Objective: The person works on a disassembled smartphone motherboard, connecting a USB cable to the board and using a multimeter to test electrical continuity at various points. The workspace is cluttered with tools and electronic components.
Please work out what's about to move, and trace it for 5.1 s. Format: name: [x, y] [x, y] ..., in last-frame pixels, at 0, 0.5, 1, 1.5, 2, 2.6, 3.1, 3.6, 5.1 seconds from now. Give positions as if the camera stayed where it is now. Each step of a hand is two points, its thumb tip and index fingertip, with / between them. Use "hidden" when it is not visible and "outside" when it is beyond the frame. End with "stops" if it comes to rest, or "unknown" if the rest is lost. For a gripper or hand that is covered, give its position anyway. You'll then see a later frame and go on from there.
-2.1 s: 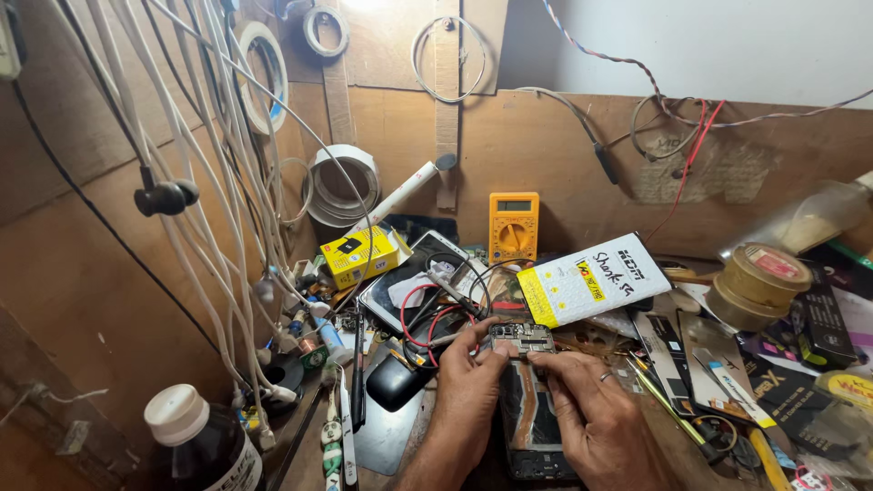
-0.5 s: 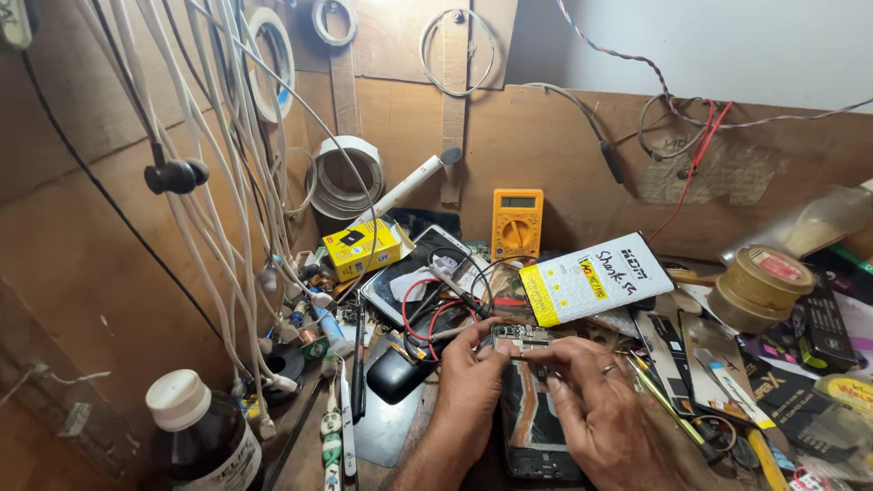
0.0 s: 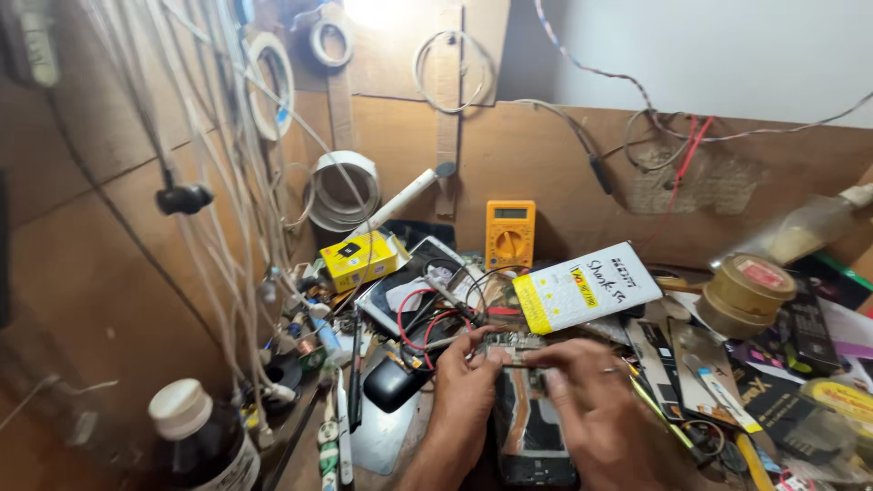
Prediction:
right hand: [558, 382]/[540, 355] [562, 381]/[551, 362] [555, 393]/[543, 366] [544, 394]/[537, 370] [554, 386]/[547, 360] [556, 384]/[541, 358] [551, 385]/[540, 360] [558, 384]/[546, 362] [532, 401]/[527, 362]

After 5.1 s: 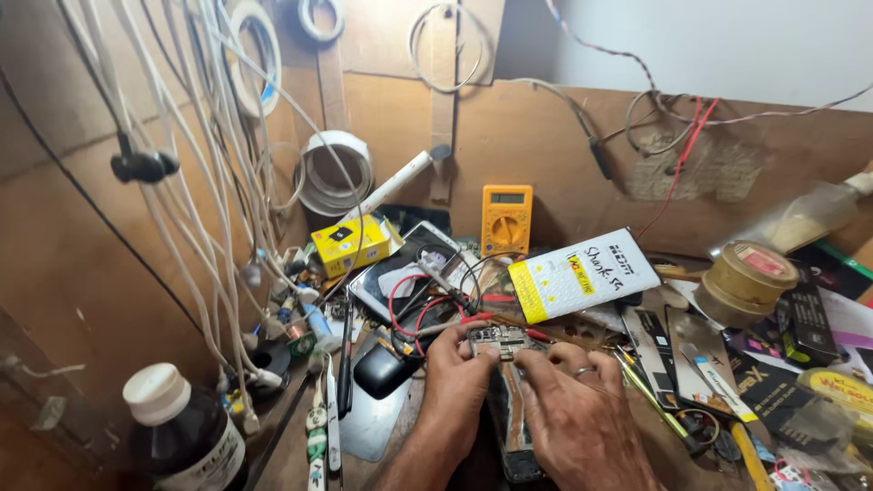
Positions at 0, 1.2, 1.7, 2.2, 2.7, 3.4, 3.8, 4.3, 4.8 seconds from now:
right hand: [524, 389]/[518, 349] [557, 366]/[549, 350] [549, 371]/[544, 352] [549, 380]/[540, 348] [544, 388]/[528, 355] [560, 379]/[546, 347] [551, 391]/[534, 351] stops

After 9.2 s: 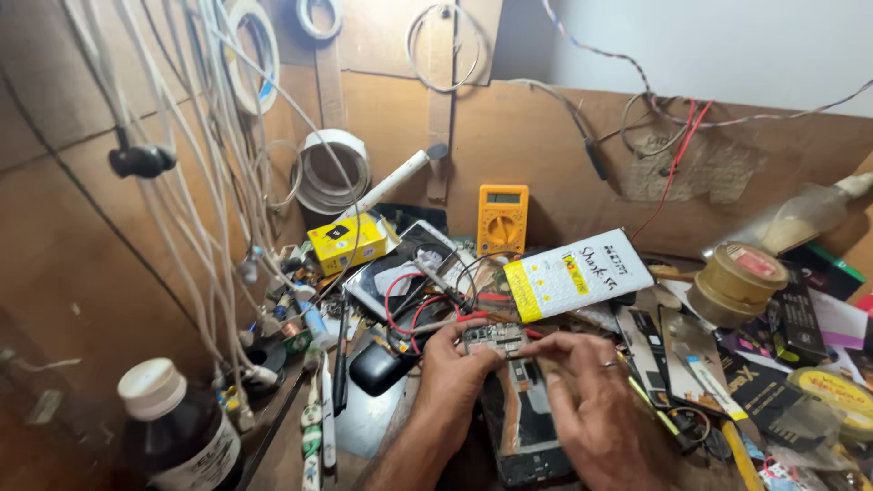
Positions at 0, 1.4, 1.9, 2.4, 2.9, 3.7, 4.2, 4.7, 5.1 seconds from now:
disassembled smartphone with exposed motherboard: [520, 404] [494, 368] [461, 346] [464, 343] [543, 396] [573, 430] [579, 437] [553, 443] [549, 439]
flat white and yellow KDM box: [578, 276] [580, 272] [599, 301] [573, 398] [633, 424] stops
left hand: [497, 352]/[488, 323] [471, 315]/[459, 303] [437, 294]/[429, 285] [458, 282]/[467, 286] [568, 361]/[554, 349] [545, 433]/[502, 377] [580, 483]/[660, 471] [499, 474]/[565, 409] [532, 483]/[540, 411]
right hand: [558, 379]/[540, 348] [575, 308]/[564, 269] [611, 349]/[587, 294] [568, 451]/[521, 410] [646, 399]/[620, 381] [641, 396]/[620, 385] [671, 388]/[656, 368] stops

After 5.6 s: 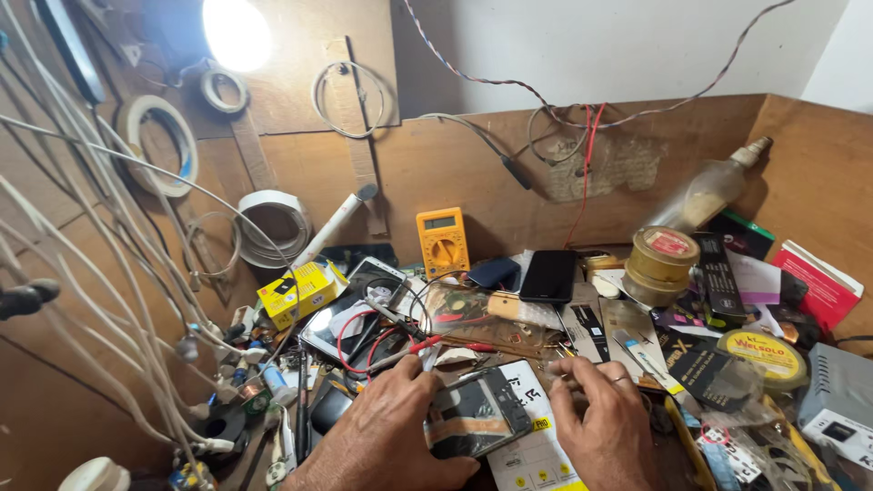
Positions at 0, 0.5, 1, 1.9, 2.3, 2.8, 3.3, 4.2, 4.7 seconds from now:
disassembled smartphone with exposed motherboard: [454, 420] [453, 420] [457, 428] [464, 431] stops
flat white and yellow KDM box: [527, 439] [502, 440] [487, 435] stops
left hand: [466, 476]/[432, 392] [463, 467]/[437, 382] [461, 476]/[452, 405] [492, 469]/[472, 396] [491, 473]/[467, 396] [492, 470]/[469, 408] [490, 465]/[465, 391] [491, 465]/[475, 398] [488, 463]/[472, 394]
right hand: [559, 385]/[558, 370] [558, 376]/[547, 360] [551, 384]/[545, 368] [520, 409]/[515, 393] [521, 415]/[507, 362] [515, 417]/[506, 370] [509, 419]/[499, 374] [506, 418]/[493, 369] [508, 405]/[499, 361]

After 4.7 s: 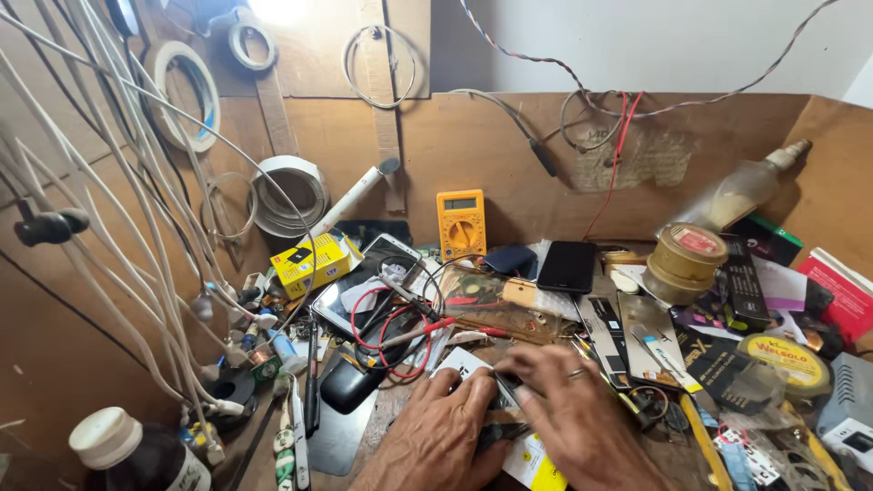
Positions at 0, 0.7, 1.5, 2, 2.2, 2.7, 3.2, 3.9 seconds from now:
disassembled smartphone with exposed motherboard: [477, 415] [482, 415] [482, 415] [477, 415] [471, 417] [387, 385] [477, 424] [474, 419]
flat white and yellow KDM box: [499, 423] [499, 423] [499, 423] [499, 423] [499, 423] [478, 431] [498, 417] [498, 417]
left hand: [501, 450]/[488, 379] [502, 451]/[487, 382] [504, 454]/[488, 375] [498, 458]/[465, 361] [496, 452]/[460, 353] [410, 411]/[353, 303] [492, 465]/[480, 360] [503, 461]/[454, 366]
right hand: [525, 394]/[518, 349] [562, 369]/[550, 347] [560, 372]/[547, 352] [558, 376]/[548, 356] [559, 378]/[550, 354] [496, 479]/[505, 366] [620, 374]/[619, 351] [621, 407]/[640, 399]

